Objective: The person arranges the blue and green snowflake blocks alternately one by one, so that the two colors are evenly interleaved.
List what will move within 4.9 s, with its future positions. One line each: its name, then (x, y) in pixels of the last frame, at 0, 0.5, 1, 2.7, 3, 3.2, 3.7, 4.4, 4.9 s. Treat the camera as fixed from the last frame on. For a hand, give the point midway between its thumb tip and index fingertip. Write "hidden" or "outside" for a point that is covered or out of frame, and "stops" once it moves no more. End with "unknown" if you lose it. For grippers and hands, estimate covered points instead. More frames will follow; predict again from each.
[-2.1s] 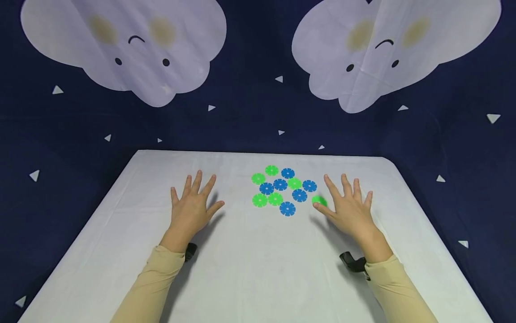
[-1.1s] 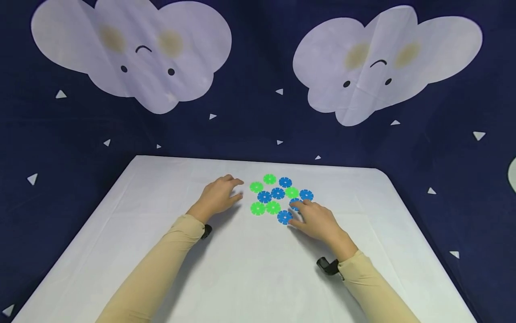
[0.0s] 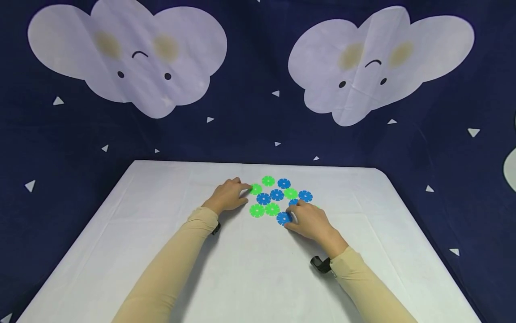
green snowflake block: (256, 189) (256, 189) (256, 189) (246, 196) (246, 196) (244, 195) (243, 198) (242, 198) (231, 194)
left hand: (250, 195) (251, 195) (251, 196) (248, 198) (247, 199) (247, 200) (247, 201) (247, 201) (235, 196)

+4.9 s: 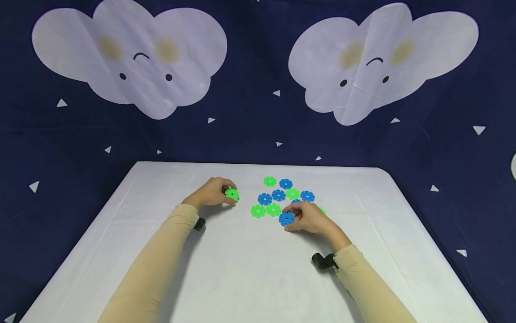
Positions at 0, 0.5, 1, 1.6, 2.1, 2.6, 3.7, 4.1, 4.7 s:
green snowflake block: (232, 195) (186, 187) (180, 189) (182, 191) (183, 191) (184, 194) stops
blue snowflake block: (287, 219) (286, 218) (286, 219) (287, 218) (282, 211) (242, 191) (208, 192) (208, 193) (202, 194)
left hand: (236, 197) (190, 187) (183, 190) (182, 192) (185, 193) (187, 195) stops
right hand: (285, 222) (285, 222) (284, 222) (284, 222) (278, 213) (239, 193) (207, 194) (209, 193) (203, 195)

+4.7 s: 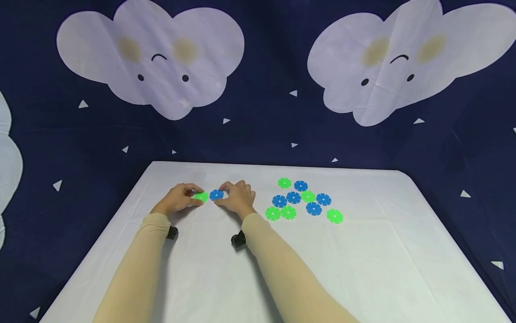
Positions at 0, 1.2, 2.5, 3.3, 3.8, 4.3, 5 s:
left hand: (203, 198) (203, 198) (203, 199) (213, 195) (218, 198) stops
right hand: (217, 196) (216, 198) (217, 197) (263, 210) (268, 216) stops

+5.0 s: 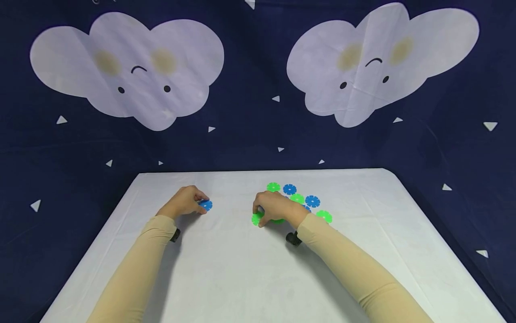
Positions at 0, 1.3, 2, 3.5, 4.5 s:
green snowflake block: (258, 219) (255, 222) (244, 212) (220, 204) (219, 205)
right hand: (257, 223) (254, 225) (242, 215) (218, 206) (219, 207)

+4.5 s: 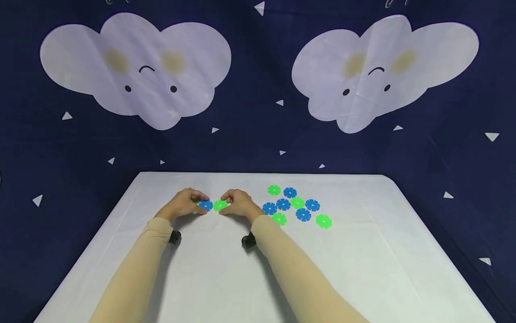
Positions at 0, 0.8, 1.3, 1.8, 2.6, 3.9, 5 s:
left hand: (208, 207) (208, 207) (208, 207) (208, 207) (209, 207) (219, 206) (221, 207)
right hand: (220, 208) (219, 207) (219, 208) (219, 208) (220, 208) (261, 207) (268, 209)

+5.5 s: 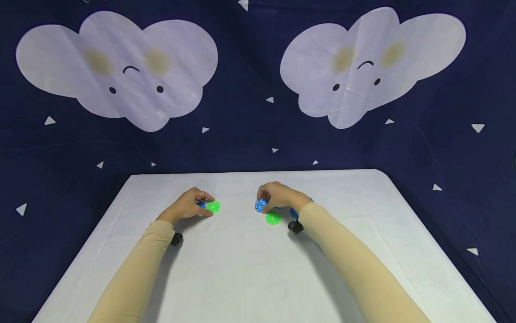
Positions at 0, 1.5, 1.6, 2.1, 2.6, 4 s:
blue snowflake block: (260, 205) (255, 207) (252, 207) (244, 206) (235, 207) (227, 207)
right hand: (261, 207) (254, 208) (252, 209) (243, 208) (235, 208) (226, 208)

